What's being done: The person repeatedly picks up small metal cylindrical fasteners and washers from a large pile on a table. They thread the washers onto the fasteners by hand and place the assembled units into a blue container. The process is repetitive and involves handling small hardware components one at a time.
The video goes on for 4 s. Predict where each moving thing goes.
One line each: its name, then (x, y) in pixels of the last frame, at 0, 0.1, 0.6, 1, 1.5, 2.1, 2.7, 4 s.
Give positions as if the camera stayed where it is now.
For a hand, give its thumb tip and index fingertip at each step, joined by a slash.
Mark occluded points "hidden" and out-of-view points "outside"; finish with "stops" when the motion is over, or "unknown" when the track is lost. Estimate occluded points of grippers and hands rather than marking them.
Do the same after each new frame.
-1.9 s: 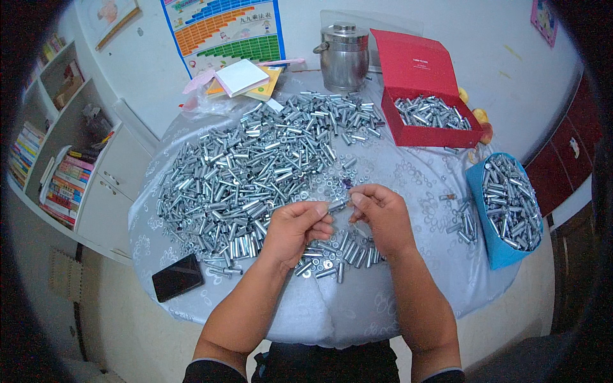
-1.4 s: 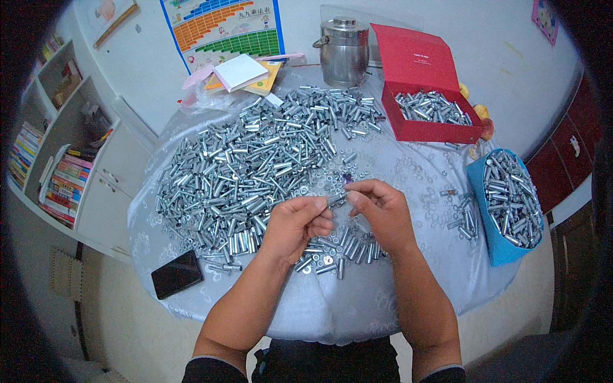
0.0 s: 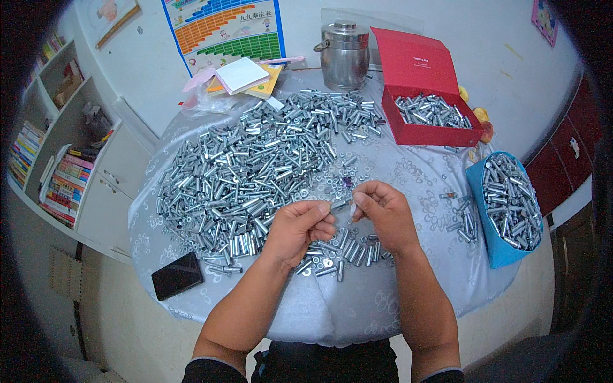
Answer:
silver expansion bolt with sleeve: (339, 204) (339, 204) (336, 204) (335, 203) (331, 199) (322, 193) (325, 194) (335, 203)
right hand: (358, 196)/(354, 196) (357, 196)/(352, 196) (361, 205)/(349, 193) (357, 206)/(348, 193) (364, 203)/(352, 191) (341, 238)/(337, 231) (338, 231)/(340, 224) (350, 207)/(350, 199)

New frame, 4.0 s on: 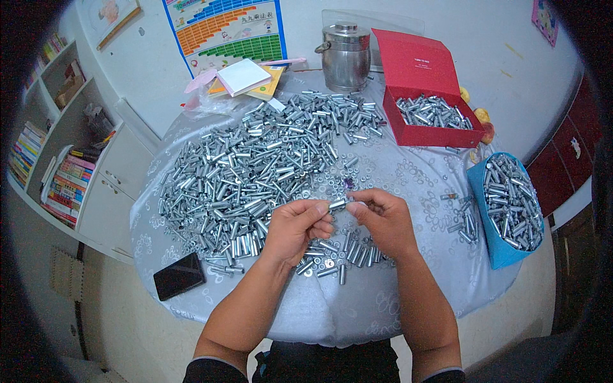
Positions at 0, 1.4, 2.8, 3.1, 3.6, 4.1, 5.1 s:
silver expansion bolt with sleeve: (336, 204) (344, 210) (351, 214) (381, 236) (430, 251) (442, 250) hidden
small hex nut: (349, 199) (357, 209) (361, 213) (392, 238) (439, 255) hidden hidden
left hand: (321, 206)/(327, 206) (329, 211)/(334, 209) (335, 215)/(340, 212) (367, 234)/(371, 231) (420, 250)/(423, 244) (437, 254)/(440, 245) (420, 214)/(421, 209)
right hand: (351, 208)/(351, 200) (359, 204)/(360, 211) (367, 207)/(367, 225) (395, 219)/(386, 236) (446, 245)/(433, 262) (461, 246)/(445, 262) (490, 256)/(455, 233)

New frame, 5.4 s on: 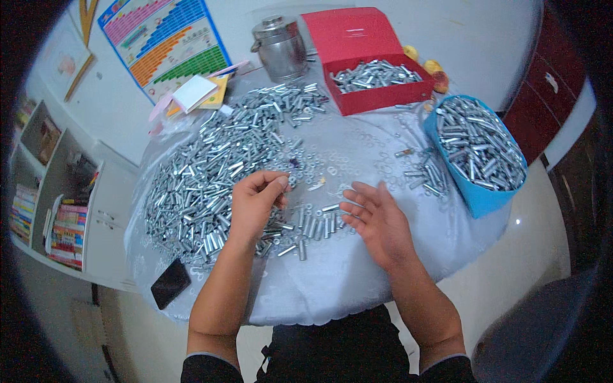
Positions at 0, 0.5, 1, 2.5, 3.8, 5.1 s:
silver expansion bolt with sleeve: hidden hidden hidden (285, 192) (260, 179) (264, 176)
left hand: (284, 180)/(287, 178) (253, 188)/(255, 189) (255, 222)/(253, 215) (271, 201)/(273, 197) (249, 184)/(255, 179) (252, 181)/(258, 176)
right hand: (381, 185)/(356, 185) (311, 214)/(307, 213) (306, 218)/(310, 211) (304, 187)/(301, 182) (323, 172)/(330, 174) (312, 234)/(313, 227)

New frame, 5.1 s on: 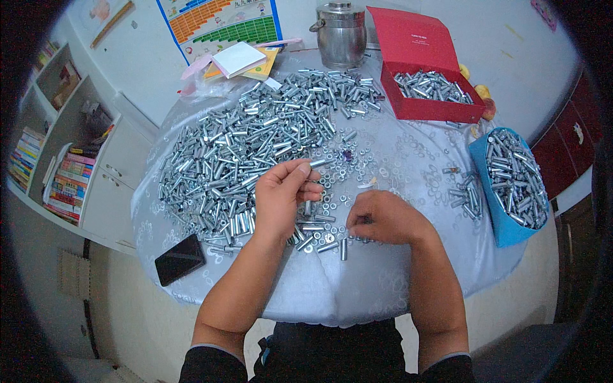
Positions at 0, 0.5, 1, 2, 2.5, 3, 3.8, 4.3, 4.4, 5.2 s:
silver expansion bolt with sleeve: (317, 164) (313, 159) (313, 161) (336, 181) (335, 179) (338, 179) (332, 177) (337, 179) (339, 179) (330, 172)
left hand: (305, 167)/(310, 162) (301, 162)/(305, 159) (301, 165)/(305, 161) (318, 181)/(329, 181) (316, 179)/(327, 179) (318, 180)/(329, 179) (317, 177)/(326, 176) (320, 179)/(328, 179) (320, 180)/(328, 180) (314, 174)/(323, 175)
right hand: (354, 233)/(356, 226) (351, 206)/(356, 197) (335, 240)/(334, 233) (360, 178)/(353, 184) (352, 180)/(350, 177) (359, 176)/(352, 179) (353, 205)/(354, 200) (363, 175)/(363, 174) (362, 178)/(360, 177) (367, 177)/(369, 171)

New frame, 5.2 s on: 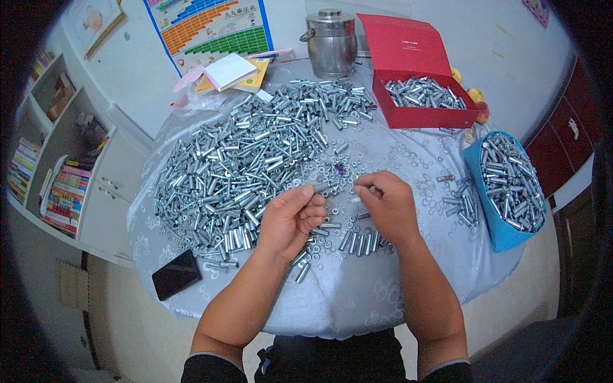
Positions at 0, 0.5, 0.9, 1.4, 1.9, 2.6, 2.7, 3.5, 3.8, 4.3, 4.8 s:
silver expansion bolt with sleeve: (322, 187) (325, 189) (328, 190) (325, 190) (316, 186) (326, 191) (327, 192) (332, 194) (331, 195) (339, 200) (395, 218)
small hex nut: hidden hidden hidden hidden hidden (339, 187) (339, 188) (345, 193) (343, 194) (351, 200) hidden
left hand: (306, 190)/(315, 190) (308, 190)/(315, 189) (311, 193)/(319, 191) (308, 191)/(317, 190) (301, 187)/(310, 189) (309, 191)/(318, 189) (310, 192)/(318, 190) (316, 196)/(324, 191) (317, 197)/(325, 190) (324, 202)/(331, 195) (388, 223)/(393, 211)
right hand: (359, 190)/(361, 184) (347, 193)/(351, 188) (349, 184)/(346, 185) (343, 190)/(341, 185) (337, 216)/(337, 208) (342, 193)/(343, 183) (343, 194)/(343, 188) (351, 182)/(351, 201) (349, 186)/(348, 205) (361, 193)/(359, 209) (414, 220)/(408, 219)

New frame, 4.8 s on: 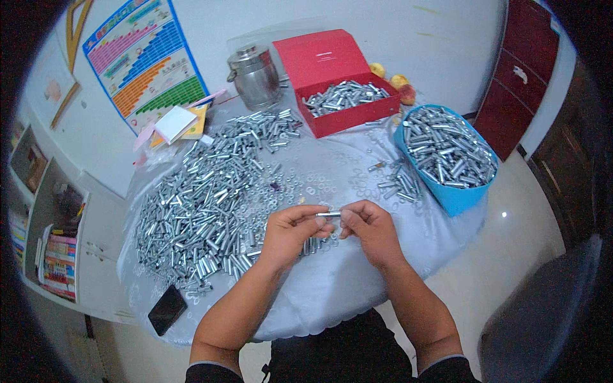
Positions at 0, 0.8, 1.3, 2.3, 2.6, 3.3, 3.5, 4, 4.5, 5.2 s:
silver expansion bolt with sleeve: (329, 214) (395, 200) hidden hidden hidden hidden hidden hidden hidden hidden
silver threaded bolt: hidden hidden hidden (278, 237) (280, 236) (274, 225) (272, 222) (268, 213) (278, 205) (268, 208)
silver metal sleeve: hidden hidden hidden hidden hidden (219, 200) (226, 203) (258, 202) (285, 187) (264, 206)
left hand: (322, 220)/(326, 210) (389, 192)/(390, 192) (311, 182)/(317, 179) (279, 241)/(276, 232) (282, 239)/(277, 234) (215, 204)/(215, 195) (219, 201)/(223, 194) (258, 208)/(257, 193) (274, 217)/(275, 205) (251, 203)/(260, 201)
right hand: (347, 212)/(343, 213) (405, 210)/(405, 204) (390, 200)/(389, 193) (293, 205)/(298, 195) (293, 206)/(298, 195) (245, 209)/(239, 204) (256, 206)/(253, 202) (287, 197)/(286, 183) (286, 190)/(287, 179) (273, 211)/(270, 204)

